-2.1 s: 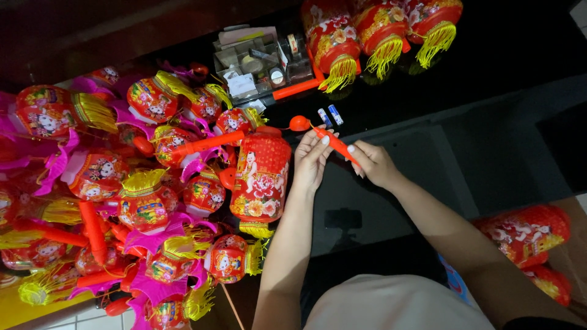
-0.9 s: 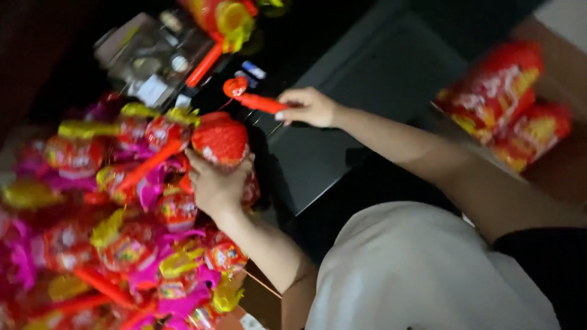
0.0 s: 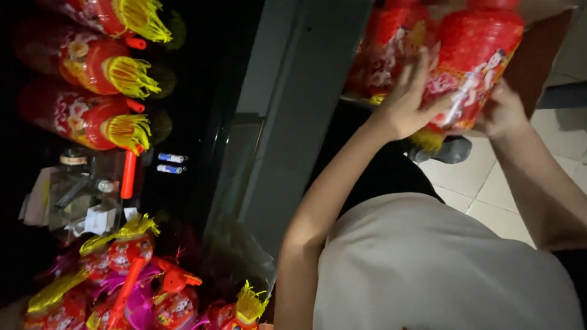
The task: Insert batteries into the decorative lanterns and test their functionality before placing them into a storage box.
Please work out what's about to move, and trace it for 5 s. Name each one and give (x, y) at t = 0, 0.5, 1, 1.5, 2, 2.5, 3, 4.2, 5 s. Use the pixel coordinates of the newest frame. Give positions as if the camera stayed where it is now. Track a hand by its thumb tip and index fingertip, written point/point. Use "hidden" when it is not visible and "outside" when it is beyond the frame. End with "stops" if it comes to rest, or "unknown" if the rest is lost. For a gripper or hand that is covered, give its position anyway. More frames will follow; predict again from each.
red cylindrical lantern with yellow tassel: (470, 69) (441, 71) (418, 67) (407, 106) (353, 163) stops
red plastic lantern handle: (364, 109) (460, 88) hidden hidden hidden hidden hidden hidden hidden
red cylindrical lantern with yellow tassel: (99, 13) (99, 13) (99, 13) (99, 13) (99, 13) outside outside (145, 236) (161, 199)
red plastic lantern handle: hidden hidden hidden hidden hidden hidden (87, 24) (157, 170) (150, 169)
left hand: (456, 96)/(424, 46) (447, 125)/(435, 89) (413, 133)/(412, 89) (221, 148)/(182, 128) (145, 176)/(120, 177) (140, 179)/(120, 179) (119, 188)/(91, 197) (114, 265)/(106, 221) (135, 229)/(140, 202)
right hand: (491, 96)/(456, 69) (456, 94)/(444, 76) (439, 74)/(441, 87) (375, 93)/(391, 62) (134, 63)/(125, 36) (119, 16)/outside (175, 2)/outside (138, 150)/(131, 166) (140, 162)/(153, 176)

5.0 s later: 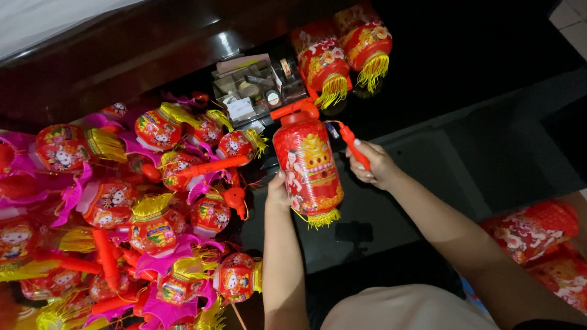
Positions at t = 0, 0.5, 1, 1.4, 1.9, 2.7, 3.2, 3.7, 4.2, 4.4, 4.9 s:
red cylindrical lantern with yellow tassel: (308, 167) (316, 167) (322, 181) (328, 190) (338, 202) (325, 190) (330, 199) (344, 232) (322, 192) (323, 186) (281, 185)
red plastic lantern handle: (355, 148) (344, 154) (359, 172) (361, 175) hidden hidden hidden (363, 188) (373, 187) (369, 182) (356, 162)
left hand: (284, 170)/(301, 157) (306, 181)/(303, 157) (335, 223)/(297, 167) (324, 193)/(319, 179) (340, 208)/(339, 199) (319, 189)/(321, 182) (353, 231)/(305, 171) (329, 248)/(332, 262) (335, 240)/(299, 187) (314, 207)/(307, 183) (288, 200)/(254, 187)
right hand: (357, 140)/(348, 154) (345, 161)/(337, 150) (352, 185)/(346, 171) (354, 187)/(350, 175) (361, 187)/(353, 177) (351, 185)/(344, 175) (356, 194)/(349, 183) (384, 237)/(373, 221) (371, 193)/(367, 175) (364, 167)/(357, 160) (351, 154)/(340, 157)

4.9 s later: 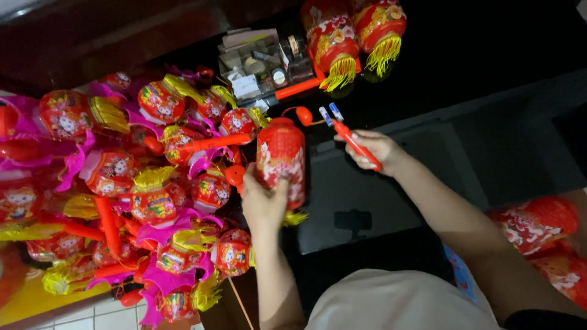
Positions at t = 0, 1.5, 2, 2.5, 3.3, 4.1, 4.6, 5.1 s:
red cylindrical lantern with yellow tassel: (281, 165) (265, 164) stops
red plastic lantern handle: (358, 146) (340, 139) stops
left hand: (287, 179)/(254, 165) (323, 130)/(325, 123) (321, 130)/(323, 123) (318, 129)/(321, 124) (315, 127)/(318, 123) (316, 128)/(318, 123) stops
right hand: (353, 137)/(342, 140) (346, 149)/(342, 138) (352, 141)/(356, 147) (357, 141)/(359, 148) (352, 141)/(358, 145) (359, 135)/(357, 146) stops

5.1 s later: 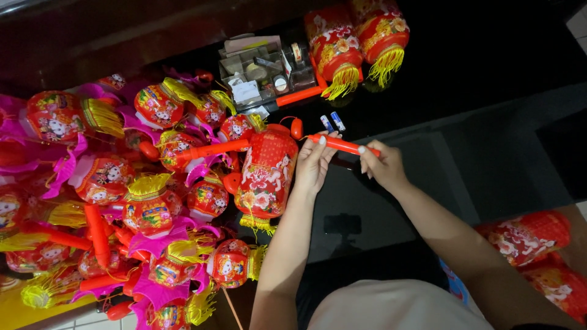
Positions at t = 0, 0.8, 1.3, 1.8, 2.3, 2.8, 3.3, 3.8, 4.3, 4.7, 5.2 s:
red plastic lantern handle: (345, 146) (344, 148) (343, 149) (343, 150) (351, 152) (332, 152) (327, 157) (328, 155) (329, 154) (332, 154) (333, 156)
blue and white battery: (327, 123) (327, 123) (327, 123) (327, 123) (327, 123) (327, 123) (327, 123) (327, 125) (349, 105) (342, 115) (342, 130)
left hand: (324, 139)/(326, 131) (323, 137)/(325, 131) (322, 138)/(323, 133) (322, 137)/(324, 132) (317, 135)/(323, 133) (323, 141)/(319, 142) (325, 139)/(321, 143) (325, 138)/(321, 142) (328, 141)/(321, 146) (335, 143)/(323, 148) (339, 145)/(324, 150)
right hand: (361, 149)/(362, 160) (353, 157)/(356, 153) (353, 160)/(359, 157) (352, 164)/(356, 159) (356, 162)/(365, 156) (346, 167)/(352, 150) (337, 129)/(340, 102) (332, 135)/(328, 125) (347, 115)/(349, 86) (344, 117)/(343, 95) (345, 126)/(341, 125)

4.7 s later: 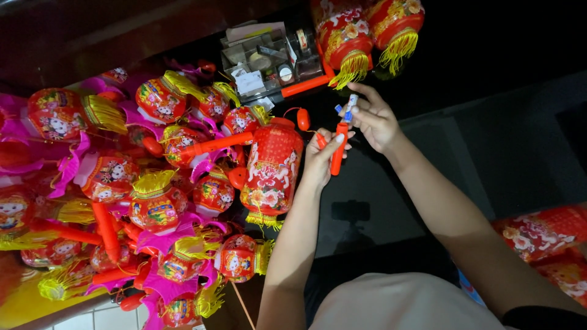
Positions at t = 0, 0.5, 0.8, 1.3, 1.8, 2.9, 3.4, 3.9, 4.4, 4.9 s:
red plastic lantern handle: (338, 148) (339, 151) (343, 153) (336, 149) (336, 149) (337, 150) (338, 149) (331, 139) (354, 142) (344, 144)
blue and white battery: (349, 108) (349, 124) hidden hidden hidden hidden hidden hidden hidden hidden
blue and white battery: (339, 109) (339, 109) (339, 109) (343, 110) (350, 121) (351, 114) (349, 120) (328, 118) hidden hidden
left hand: (341, 137)/(329, 142) (345, 139)/(330, 144) (352, 143)/(334, 146) (342, 137)/(325, 143) (342, 139)/(326, 144) (344, 139)/(326, 143) (346, 140)/(328, 142) (331, 128)/(317, 138) (323, 129)/(325, 132) (324, 129)/(329, 122)
right hand: (351, 109)/(350, 85) (352, 118)/(349, 118) (349, 126)/(348, 117) (347, 112)/(344, 96) (347, 134)/(344, 110) (353, 117)/(352, 90) (350, 114)/(358, 101) (333, 135)/(331, 110) (353, 150)/(352, 131) (343, 151)/(342, 136)

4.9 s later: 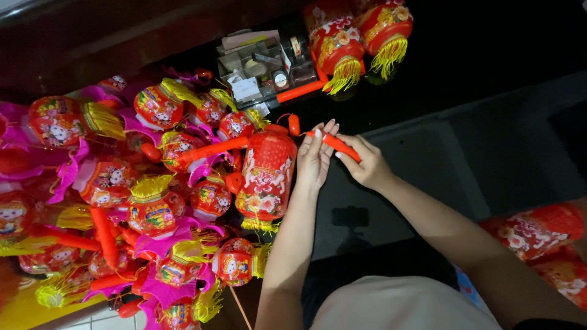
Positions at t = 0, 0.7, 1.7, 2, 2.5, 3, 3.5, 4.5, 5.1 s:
red plastic lantern handle: (339, 146) (340, 145) (345, 151) (349, 153) (344, 151) stops
left hand: (320, 131)/(324, 124) (331, 134)/(329, 129) (335, 138)/(335, 127) (333, 137)/(335, 126) (333, 138)/(333, 128) (328, 137)/(326, 130) (331, 143)/(335, 130) (334, 139)/(332, 129) (336, 140)/(336, 132)
right hand: (338, 153)/(337, 138) (341, 153)/(341, 141) (341, 157)/(344, 151) (352, 145)/(343, 158) (346, 148)/(340, 152) (342, 155)/(340, 148) (350, 140)/(358, 166) (345, 147)/(344, 162) (345, 147)/(344, 164)

